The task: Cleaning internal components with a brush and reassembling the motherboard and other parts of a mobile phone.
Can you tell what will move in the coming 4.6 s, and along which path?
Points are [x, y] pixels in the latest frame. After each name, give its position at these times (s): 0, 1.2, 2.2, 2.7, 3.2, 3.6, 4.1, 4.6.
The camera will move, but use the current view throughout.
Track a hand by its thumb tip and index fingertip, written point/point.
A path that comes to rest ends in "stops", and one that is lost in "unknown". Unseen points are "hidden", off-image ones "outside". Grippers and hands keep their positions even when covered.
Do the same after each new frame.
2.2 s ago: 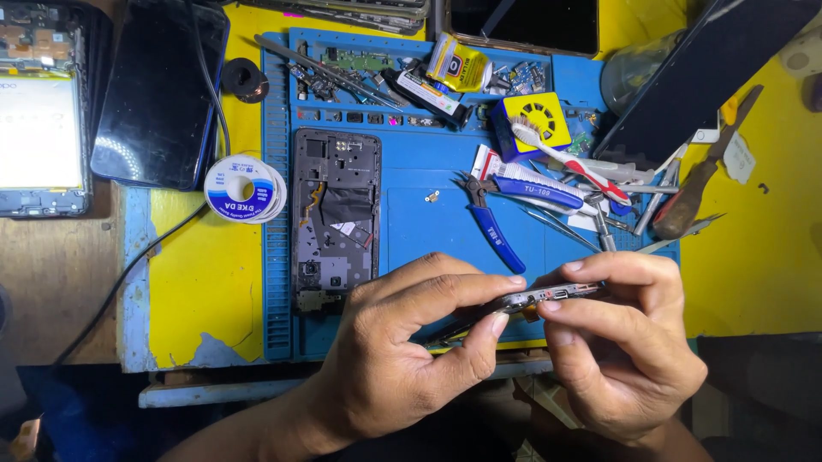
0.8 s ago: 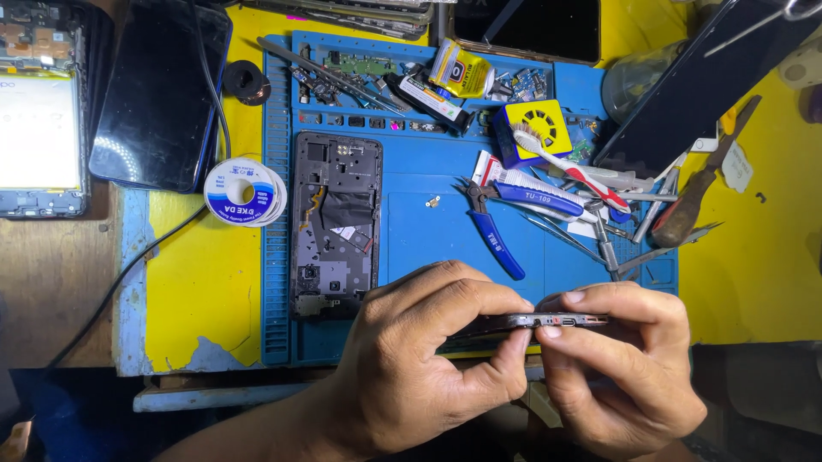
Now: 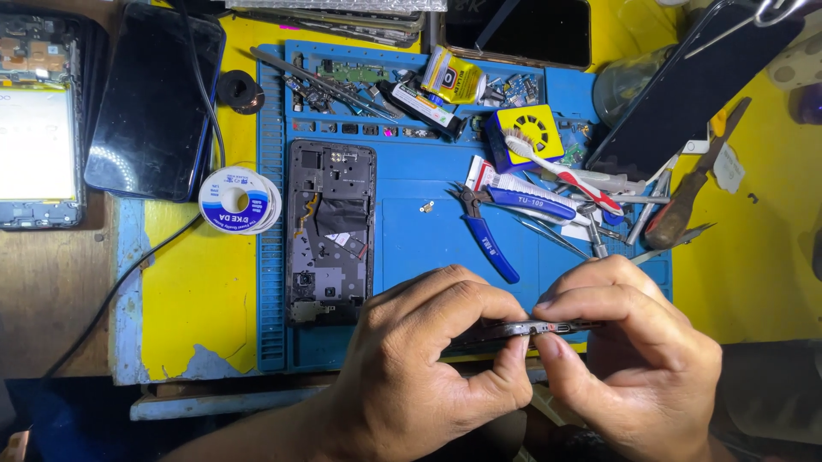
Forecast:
black smartphone with its back removed: [527, 331] [525, 314] [518, 296] [523, 306] [521, 307] [524, 309] [524, 314] [509, 315]
left hand: [515, 328]/[513, 323] [512, 320]/[523, 294] [488, 296]/[520, 267] [492, 312]/[521, 269] [494, 311]/[522, 284] [504, 312]/[522, 287] [509, 324]/[523, 292] [496, 319]/[500, 303]
right hand: [539, 331]/[545, 312] [539, 307]/[550, 294] [536, 301]/[559, 282] [544, 306]/[567, 290] [544, 307]/[564, 293] [548, 312]/[569, 295] [547, 315]/[568, 301] [528, 318]/[547, 295]

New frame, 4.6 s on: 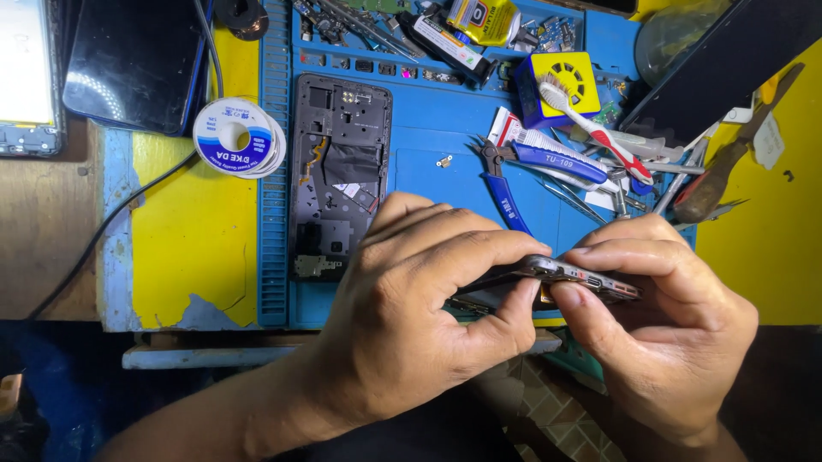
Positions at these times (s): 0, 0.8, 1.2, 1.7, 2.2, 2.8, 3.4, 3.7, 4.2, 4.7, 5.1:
black smartphone with its back removed: [542, 277] [523, 283] [535, 308] [540, 311] [546, 310] [559, 303] [551, 282] [448, 180] [474, 210] [487, 222] [516, 303]
left hand: [532, 279]/[540, 261] [509, 286]/[515, 273] [515, 306]/[513, 299] [513, 307]/[519, 300] [519, 305]/[527, 291] [536, 299]/[543, 283] [521, 227]/[548, 81] [517, 242]/[538, 42] [453, 148]/[536, 129] [489, 212]/[553, 188] [520, 329]/[538, 288]
right hand: [558, 283]/[582, 259] [528, 308]/[552, 259] [528, 334]/[544, 286] [532, 330]/[545, 293] [540, 323]/[551, 293] [550, 312]/[566, 287] [645, 243]/[629, 175] [581, 311]/[504, 198] [559, 299]/[576, 280] [558, 370]/[598, 290] [580, 313]/[560, 282]

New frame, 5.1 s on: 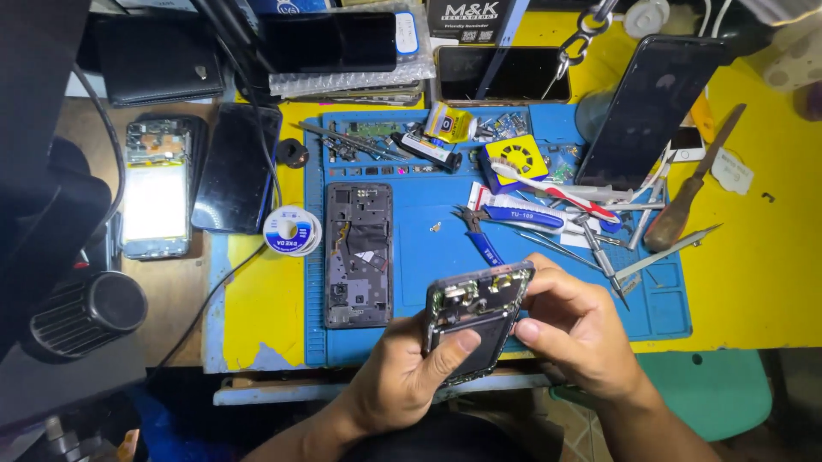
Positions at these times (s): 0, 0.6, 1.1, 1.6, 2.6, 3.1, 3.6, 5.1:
black smartphone with its back removed: [473, 321] [486, 331] [495, 332] [403, 300] [408, 286] [408, 295] [370, 350] [374, 228]
left hand: [471, 337]/[493, 310] [478, 359]/[491, 316] [487, 362]/[497, 309] [375, 336]/[425, 260] [424, 314]/[413, 275] [395, 333]/[420, 317] [369, 365]/[385, 386] [390, 250]/[396, 249]
right hand: [519, 324]/[505, 304] [518, 333]/[512, 320] [515, 323]/[512, 316] [456, 342]/[452, 328] [707, 78]/[702, 91] [673, 92]/[697, 59] unknown

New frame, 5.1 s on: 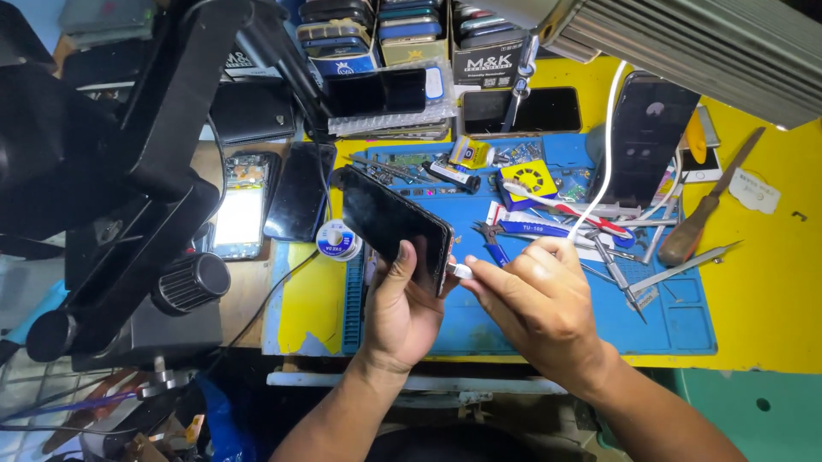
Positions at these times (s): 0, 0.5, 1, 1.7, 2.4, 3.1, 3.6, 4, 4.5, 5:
black smartphone with its back removed: [396, 228] [371, 229] [363, 229] [362, 159] [352, 165] [362, 166] [350, 158] [350, 155] [353, 154] [395, 194]
white charging cable: [593, 205] [586, 210] [575, 203] [585, 147] [654, 167] [666, 165] [563, 160] [529, 170] [530, 159] [525, 149]
left hand: [408, 247]/[412, 246] [417, 254]/[384, 211] [414, 251]/[384, 209] [418, 182]/[413, 161] [411, 199]/[411, 200] [415, 196]/[423, 184] [401, 183]/[407, 174] [400, 180]/[406, 167] [401, 177]/[405, 172] [430, 214]/[440, 195]
right hand: [468, 280]/[470, 260] [470, 274]/[470, 259] [463, 272]/[460, 259] [480, 208]/[478, 190] outside outside [556, 179]/[577, 159] [468, 202]/[465, 203] [478, 200]/[474, 197] [439, 234]/[449, 201]

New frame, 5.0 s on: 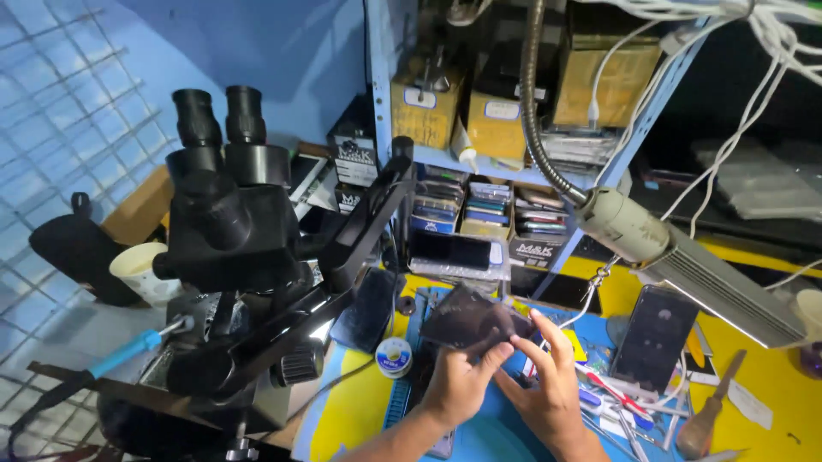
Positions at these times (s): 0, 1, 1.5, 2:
black smartphone with its back removed: [475, 323] [499, 321] [484, 312] [488, 318]
white charging cable: [578, 314] [575, 320] [602, 333] [611, 333]
left hand: [509, 345]/[515, 332] [507, 371]/[515, 356] [506, 363]/[498, 370] [512, 362]/[519, 346]

